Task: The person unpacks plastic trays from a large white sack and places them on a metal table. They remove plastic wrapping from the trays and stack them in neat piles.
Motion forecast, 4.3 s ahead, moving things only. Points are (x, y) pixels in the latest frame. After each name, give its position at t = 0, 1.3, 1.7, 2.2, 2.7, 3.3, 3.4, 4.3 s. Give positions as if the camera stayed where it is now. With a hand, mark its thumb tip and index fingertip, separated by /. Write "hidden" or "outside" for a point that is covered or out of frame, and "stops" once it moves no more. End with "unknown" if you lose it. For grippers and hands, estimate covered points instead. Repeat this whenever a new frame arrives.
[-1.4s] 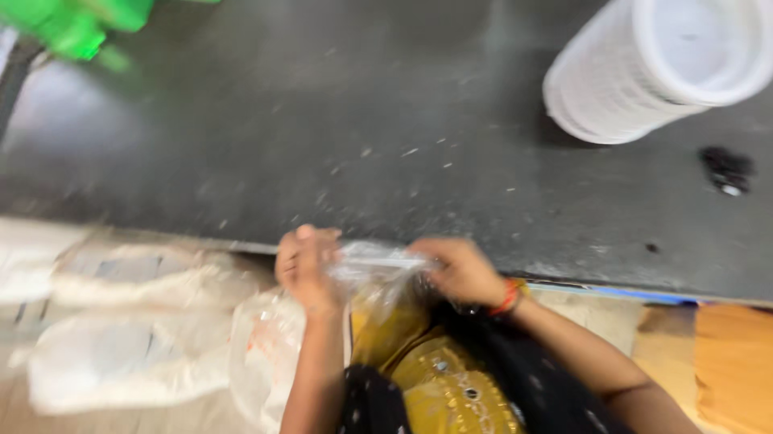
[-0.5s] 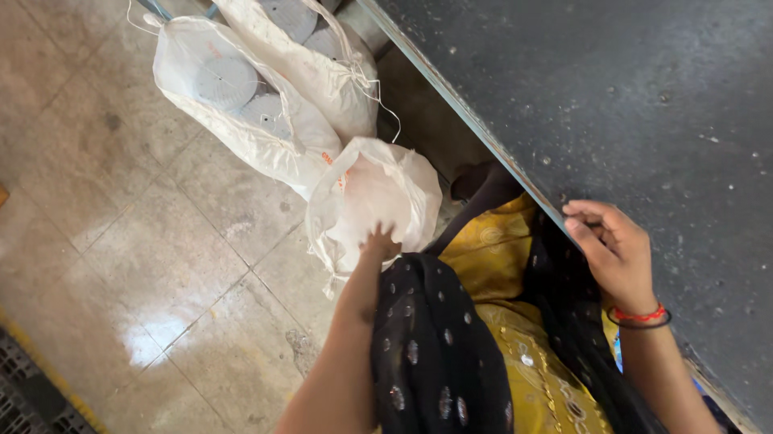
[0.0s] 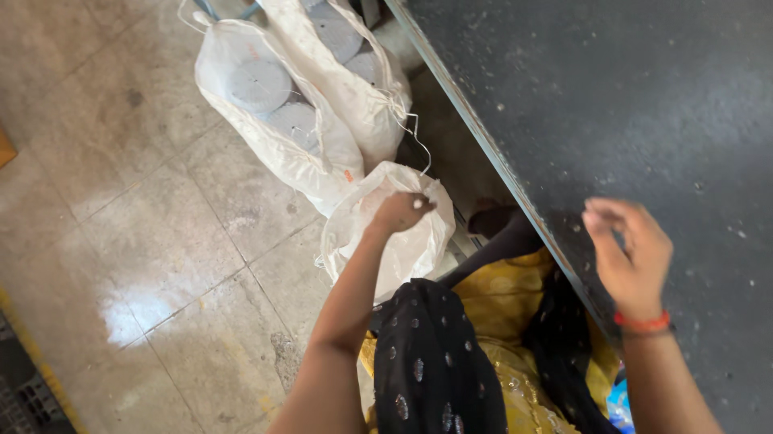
wrapped pack of round white trays: (294, 128) (294, 128) (294, 130) (294, 129) (293, 126) (293, 129) (290, 129) outside
left hand: (435, 205)/(426, 204) (295, 133)/(302, 149) (303, 145)/(314, 148) (312, 136)/(328, 129) (323, 130)/(332, 129) (338, 146)/(329, 139) (334, 157)/(323, 146) (303, 26)/(294, 15)
right hand: (589, 216)/(595, 207) (431, 77)/(431, 27) (433, 72)/(433, 19) (428, 75)/(429, 23) (426, 75)/(428, 24) (422, 77)/(424, 24) (422, 77)/(423, 24) (409, 75)/outside

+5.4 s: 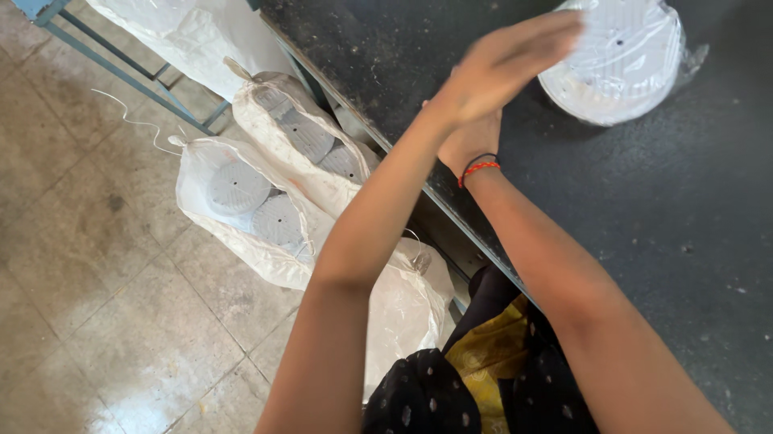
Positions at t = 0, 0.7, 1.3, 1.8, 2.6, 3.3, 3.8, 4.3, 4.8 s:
wrapped pack of round white trays: (281, 222) (279, 226) (279, 235) (270, 220) (498, 5) (481, 39) stops
wrapped pack of round white trays: hidden hidden hidden hidden (284, 223) (284, 223) (274, 225) (245, 208) (365, 79)
left hand: (570, 45)/(579, 13) (313, 245)/(300, 234) (324, 248)/(318, 242) (265, 223)/(229, 223) (454, 22)/(453, 26) (254, 195)/(250, 211) (292, 218)/(299, 226) (246, 233)/(227, 241) (343, 106)/(313, 98)
right hand: (422, 101)/(453, 56) (448, 120)/(462, 85) (424, 118)/(448, 85) (415, 112)/(441, 81) (414, 99)/(470, 35) (465, 133)/(479, 90) (478, 138)/(490, 94) (449, 118)/(474, 74) (459, 93)/(492, 45)

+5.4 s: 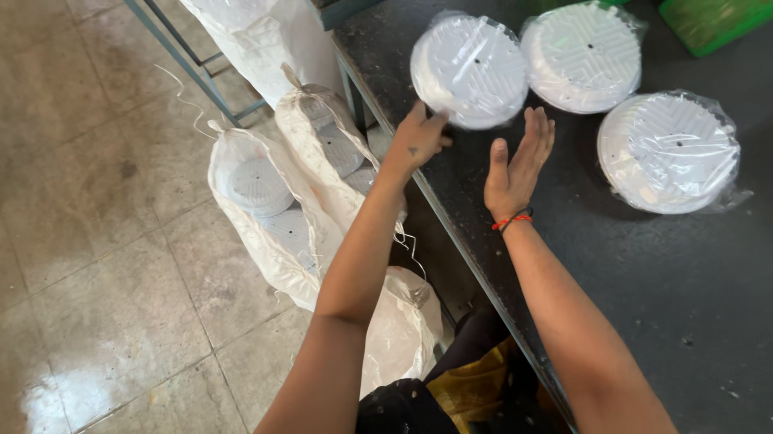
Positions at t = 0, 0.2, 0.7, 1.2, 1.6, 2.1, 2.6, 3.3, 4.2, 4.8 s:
wrapped pack of round white trays: (470, 71) (466, 90) stops
pair of wrapped white tray packs: (256, 184) (256, 184) (256, 184) (256, 184) (261, 178) (260, 174) (262, 183) (265, 204) (271, 194) (276, 193)
left hand: (445, 110)/(439, 101) (395, 134)/(403, 122) (282, 207)/(282, 205) (253, 194)/(256, 206) (250, 187)/(254, 210) (255, 183)/(244, 211) (257, 192)/(241, 216) (250, 211)/(244, 223) (252, 194)/(229, 221) (262, 205)/(251, 225)
right hand: (496, 143)/(529, 112) (496, 140)/(525, 116) (507, 165)/(527, 158) (520, 177)/(536, 174) (506, 173)/(521, 176) (493, 180)/(510, 176) (470, 173)/(493, 162) (461, 158)/(482, 155) (457, 155)/(477, 154) (465, 167)/(485, 167)

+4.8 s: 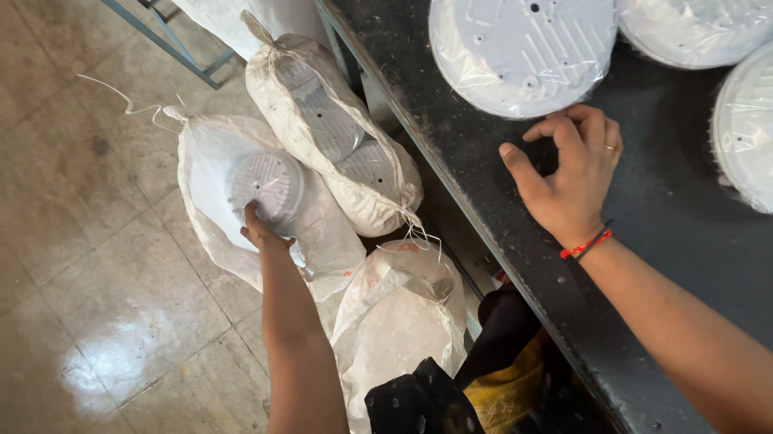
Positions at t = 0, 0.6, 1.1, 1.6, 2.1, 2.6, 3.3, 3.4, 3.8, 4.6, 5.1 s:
pair of wrapped white tray packs: (265, 189) (263, 189) (267, 194) (267, 193) (266, 198) (248, 196) (572, 222) (606, 201) (620, 134) (616, 138) (616, 138)
left hand: (252, 196)/(244, 217) (250, 188)/(251, 200) (259, 201)/(266, 214) (257, 196)/(266, 208) (253, 196)/(252, 208) (258, 195)/(197, 214) (535, 249)/(519, 193) (583, 226)/(553, 172) (623, 131)/(516, 140) (594, 273)/(545, 208) (577, 426)/(578, 419)
right hand: (504, 150)/(532, 148) (515, 154)/(538, 150) (512, 155)/(535, 153) (508, 156)/(532, 154) (499, 156)/(523, 155) (482, 143)/(512, 136) (648, 303)/(618, 288) (647, 359)/(633, 340) outside outside outside

